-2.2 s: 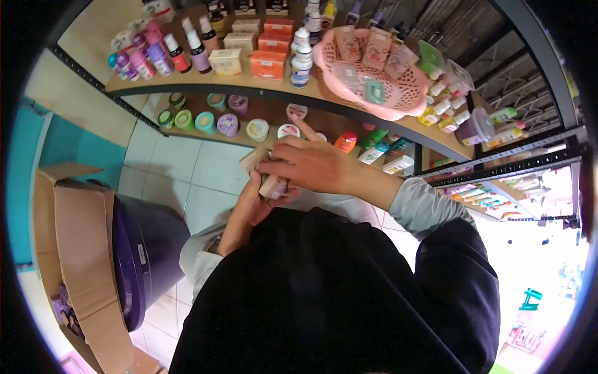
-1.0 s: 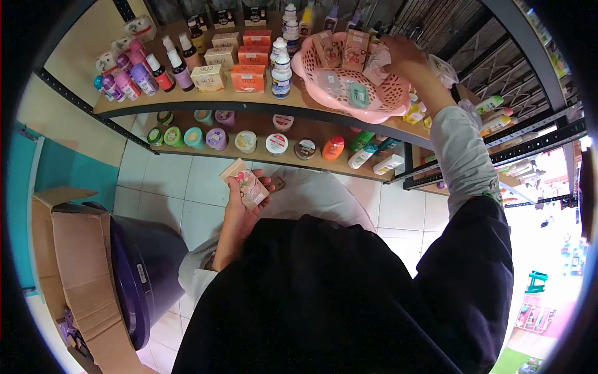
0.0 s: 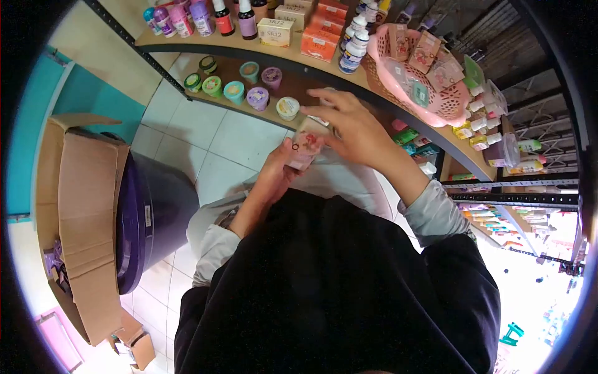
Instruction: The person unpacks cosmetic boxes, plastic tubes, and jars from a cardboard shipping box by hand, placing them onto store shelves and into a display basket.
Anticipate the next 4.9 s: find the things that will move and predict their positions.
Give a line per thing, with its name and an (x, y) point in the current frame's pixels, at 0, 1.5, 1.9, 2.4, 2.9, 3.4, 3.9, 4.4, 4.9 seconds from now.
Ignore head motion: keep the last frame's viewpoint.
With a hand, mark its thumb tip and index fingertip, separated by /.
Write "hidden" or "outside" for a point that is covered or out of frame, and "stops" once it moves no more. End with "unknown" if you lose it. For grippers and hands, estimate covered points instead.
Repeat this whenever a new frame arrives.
pink illustrated cosmetic box: (307, 144) (410, 48) (401, 46) stops
pink illustrated cosmetic box: (321, 155) (321, 155) (321, 155) (300, 154) (252, 137) (203, 121) (112, 118) (54, 128) hidden
left hand: (279, 138)/(306, 143) (278, 134)/(310, 142) (277, 135)/(309, 142) (229, 149)/(231, 145) (211, 171)/(212, 165) (198, 167)/(195, 165) (199, 165)/(190, 160) (50, 229)/(51, 220) (69, 279)/(70, 279)
right hand: (324, 137)/(308, 113) (421, 46)/(411, 31) (414, 37)/(409, 22) (311, 151)/(305, 145) (295, 179)/(298, 175) (209, 120)/(202, 100) (117, 115)/(121, 89) (56, 125)/(69, 95) unknown

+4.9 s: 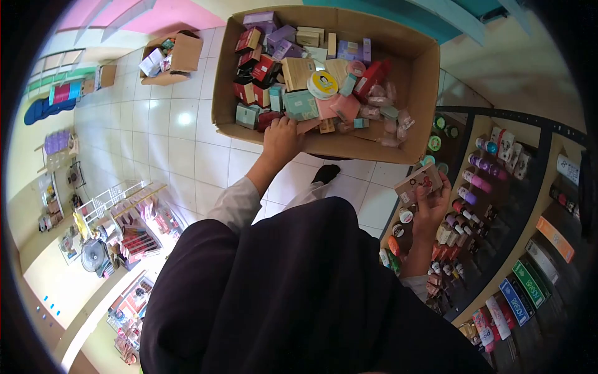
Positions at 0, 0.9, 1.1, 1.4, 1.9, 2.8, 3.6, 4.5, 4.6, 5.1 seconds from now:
pink illustrated cosmetic box: (419, 185) (428, 240) (418, 268) (409, 301) (429, 288) (426, 288) (426, 288) (426, 288) (426, 288) hidden
left hand: (300, 133)/(295, 124) (421, 220)/(424, 212) (412, 257)/(416, 248) (385, 278)/(392, 267) (355, 276)/(362, 266) (350, 270)/(357, 260) stops
right hand: (421, 187)/(437, 173) (426, 259)/(440, 249) (417, 286)/(426, 278) (404, 311)/(413, 308) (427, 297)/(430, 299) (406, 280)/(417, 287) (406, 286)/(415, 287) (411, 281)/(415, 283) (409, 285)/(413, 288) (413, 291)/(417, 292)

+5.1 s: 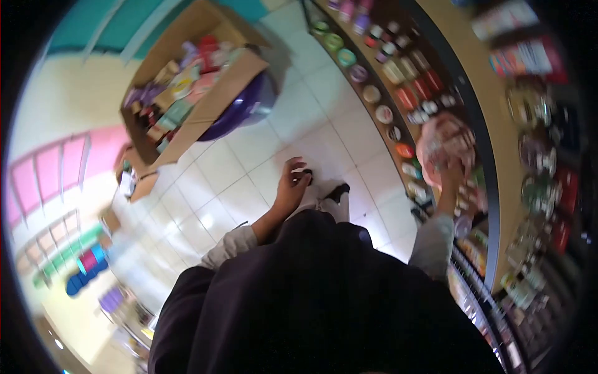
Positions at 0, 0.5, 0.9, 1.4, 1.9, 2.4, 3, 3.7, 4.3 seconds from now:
mint green oval case: hidden (256, 62) (256, 62) (249, 59) (240, 55) (244, 64) (235, 65) (233, 47) (230, 25)
bunch of plastic-wrapped pale pink items: hidden (224, 54) (224, 54) (224, 48) (225, 50) (183, 58) (160, 83) (176, 75) hidden
clear-wrapped pink tube: hidden hidden hidden hidden hidden (218, 41) (218, 41) (226, 46) (199, 21)
left hand: (308, 177)/(302, 159) (196, 93)/(187, 87) (199, 67)/(200, 61) (216, 60)/(215, 55) (216, 56)/(218, 49) (172, 62)/(173, 56) (150, 78)/(155, 74) (176, 74)/(164, 70) (228, 65)/(224, 57)
right hand: (443, 159)/(450, 156) (312, 106)/(315, 91) (222, 57)/(222, 48) (231, 54)/(233, 50) (212, 43)/(218, 38) (213, 51)/(223, 54) (206, 70)/(218, 56) (229, 50)/(227, 40) (203, 29)/(216, 17)

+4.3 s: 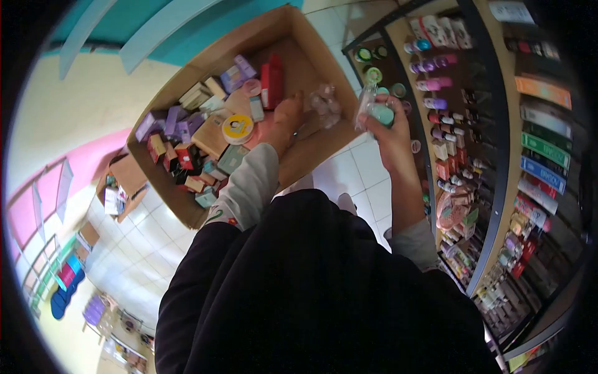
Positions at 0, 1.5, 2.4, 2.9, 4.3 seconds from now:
mint green oval case: (380, 114) (450, 207) (457, 222) (461, 231) (461, 231)
bunch of plastic-wrapped pale pink items: hidden (405, 231) (418, 230) (440, 224) (436, 217)
clear-wrapped pink tube: (364, 105) (449, 206) (456, 216) (456, 216) hidden
left hand: (306, 114)/(299, 98) (413, 241)/(418, 230) (424, 242)/(430, 230) (448, 234)/(444, 220) (451, 227)/(443, 218)
right hand: (363, 117)/(375, 99) (444, 204)/(453, 203) (454, 215)/(460, 214) (446, 242)/(455, 228) (447, 228)/(449, 221)

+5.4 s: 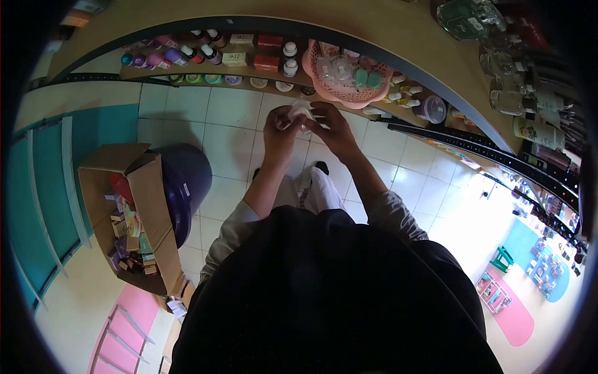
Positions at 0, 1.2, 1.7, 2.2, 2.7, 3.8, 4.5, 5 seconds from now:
bunch of plastic-wrapped pale pink items: (299, 113) (145, 217) hidden hidden hidden hidden hidden hidden
bunch of clear-wrapped pink containers: hidden (137, 172) (137, 172) (137, 171) (136, 163) (96, 215) (124, 205) (133, 198)
left hand: (303, 118)/(290, 107) (150, 212)/(140, 210) (124, 236)/(120, 237) (139, 176)/(129, 172) (145, 162)/(132, 157) (104, 214)/(93, 211) (109, 203)/(103, 196) (154, 166)/(148, 163)
right hand: (308, 122)/(312, 107) (265, 117)/(262, 109) (143, 198)/(137, 195) (134, 205)/(128, 202) (140, 197)/(135, 191) (100, 222)/(102, 195) (120, 206)/(124, 193) (127, 203)/(134, 184)

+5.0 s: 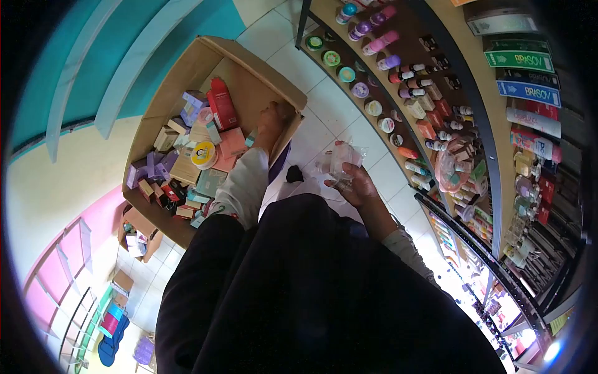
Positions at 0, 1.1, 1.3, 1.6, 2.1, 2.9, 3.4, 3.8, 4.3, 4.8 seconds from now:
bunch of clear-wrapped pink containers: (340, 161) (424, 209) (431, 212) (438, 223) (422, 222) (434, 212) (425, 216) stops
left hand: (284, 115)/(276, 106) (417, 212)/(416, 192) (427, 218)/(427, 199) (430, 222)/(431, 204) (418, 224)/(417, 205) (431, 211)/(430, 197) (424, 215)/(424, 199) stops
right hand: (345, 165)/(338, 145) (427, 219)/(435, 198) (430, 218)/(439, 203) (457, 226)/(453, 212) (451, 182)/(457, 175) (440, 215)/(441, 203) (450, 161)/(458, 156) (444, 161)/(451, 152) (446, 158)/(446, 155) (445, 158)/(447, 156)

